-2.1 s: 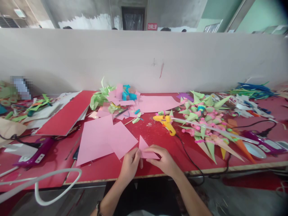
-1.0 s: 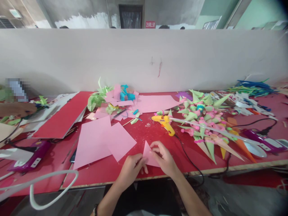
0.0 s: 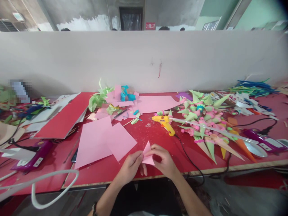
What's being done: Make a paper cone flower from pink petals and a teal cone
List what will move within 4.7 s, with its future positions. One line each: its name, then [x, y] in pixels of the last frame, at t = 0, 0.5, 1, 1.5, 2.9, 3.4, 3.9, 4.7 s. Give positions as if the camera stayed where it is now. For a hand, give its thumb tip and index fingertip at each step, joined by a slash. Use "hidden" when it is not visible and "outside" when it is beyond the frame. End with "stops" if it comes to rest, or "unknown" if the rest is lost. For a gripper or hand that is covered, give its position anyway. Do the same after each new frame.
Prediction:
small folded pink paper petal: [148, 155] [148, 154] [150, 152] [149, 153] [142, 158] [142, 155] [141, 162] [136, 159]
left hand: [144, 154]/[147, 164] [144, 156]/[146, 160] [149, 160]/[148, 164] [149, 160]/[148, 165] [142, 153]/[144, 153] [139, 151]/[143, 147] [141, 157]/[138, 164] [133, 154]/[132, 162]
right hand: [148, 160]/[144, 157] [147, 161]/[147, 161] [148, 155]/[155, 158] [146, 155]/[147, 148] [142, 151]/[143, 159] [142, 152]/[143, 164] [142, 160]/[144, 170] [153, 154]/[151, 161]

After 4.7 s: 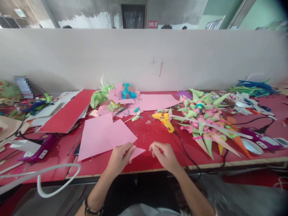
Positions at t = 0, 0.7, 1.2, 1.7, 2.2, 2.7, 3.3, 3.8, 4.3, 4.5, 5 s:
small folded pink paper petal: [136, 152] [139, 152] [140, 153] [145, 151] [141, 156] [141, 154] [144, 135] [143, 133] [129, 126] stops
left hand: [134, 147]/[132, 155] [142, 155]/[138, 158] [142, 158]/[141, 164] [133, 153]/[133, 161] [141, 159]/[141, 169] [136, 156]/[134, 168] [124, 150]/[125, 140] [122, 150]/[118, 136] [121, 153]/[121, 141] [121, 153]/[120, 141] [116, 153]/[115, 136]
right hand: [152, 148]/[150, 154] [143, 150]/[148, 159] [144, 153]/[150, 161] [149, 152]/[156, 160] [142, 158]/[147, 166] [147, 156]/[150, 165] [151, 140]/[149, 147] [148, 140]/[150, 145] [142, 144]/[137, 136] [140, 145]/[134, 137] [134, 138]/[127, 138]

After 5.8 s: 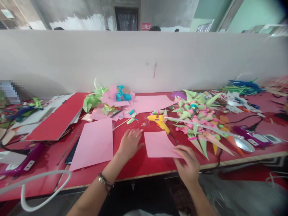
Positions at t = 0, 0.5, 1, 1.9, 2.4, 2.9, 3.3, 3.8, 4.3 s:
small pink paper sheet: [160, 145] [149, 152] [145, 148] [143, 146] [143, 147] [144, 145] stops
left hand: [142, 143]/[142, 134] [140, 164]/[144, 145] [142, 161]/[142, 142] [142, 161]/[140, 139] [141, 162]/[140, 140] [141, 166]/[140, 141] [139, 167]/[143, 149] [138, 168]/[143, 148] [138, 169]/[142, 148]
right hand: [177, 155]/[171, 150] [162, 161]/[158, 163] [147, 148]/[149, 150] [142, 144]/[144, 146] [143, 143]/[144, 145] [142, 143]/[145, 145] [142, 142]/[146, 146] [148, 159]/[142, 157] [158, 159]/[150, 155]

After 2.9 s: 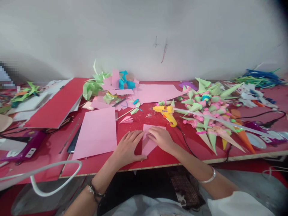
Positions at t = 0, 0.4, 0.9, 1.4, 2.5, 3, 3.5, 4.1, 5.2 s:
small pink paper sheet: [151, 138] [151, 138] [152, 138] [152, 138] [153, 147] [148, 151] [143, 159] [148, 153] [147, 146]
left hand: [145, 157]/[145, 133] [144, 158]/[148, 140] [143, 160]/[148, 140] [142, 160]/[147, 140] [150, 173]/[150, 147] [142, 162]/[151, 156] [137, 163]/[145, 162] [139, 161]/[146, 154] [138, 159]/[147, 155]
right hand: [147, 134]/[149, 137] [147, 134]/[150, 137] [154, 151]/[147, 149] [164, 152]/[155, 148] [161, 165]/[155, 148] [155, 167]/[149, 156] [157, 165]/[149, 162] [157, 159]/[149, 157] [153, 148]/[155, 151]

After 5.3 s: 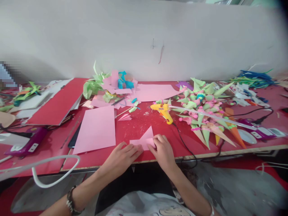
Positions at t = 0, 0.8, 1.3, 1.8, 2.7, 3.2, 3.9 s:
left hand: [132, 155]/[142, 150] [117, 158]/[132, 151] [119, 159]/[133, 152] [134, 148]/[139, 142] [146, 139]/[147, 130] [145, 139]/[147, 129] [151, 142]/[148, 129]
right hand: [149, 143]/[151, 145] [167, 154]/[151, 150] [157, 148]/[150, 143] [153, 138]/[149, 143] [155, 135]/[153, 133] [159, 137]/[155, 137] [158, 146]/[154, 144]

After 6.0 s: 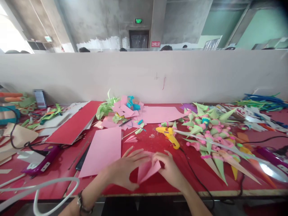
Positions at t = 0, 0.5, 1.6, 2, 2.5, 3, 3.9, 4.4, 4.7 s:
small pink paper sheet: [148, 167] [154, 181] [148, 170] [148, 170] [148, 170] [148, 170] [148, 170] [150, 170] [151, 169]
left hand: [137, 188]/[152, 160] [145, 185]/[149, 179] [140, 172]/[136, 181] [138, 169]/[137, 177] [137, 170]/[137, 172] [136, 181]/[146, 167] stops
right hand: [158, 165]/[153, 167] [163, 178]/[157, 179] [159, 167]/[160, 173] [159, 166]/[159, 171] [158, 164]/[159, 170] [158, 165]/[159, 169] [158, 183]/[149, 181] [180, 183]/[167, 177] [184, 180]/[172, 176]

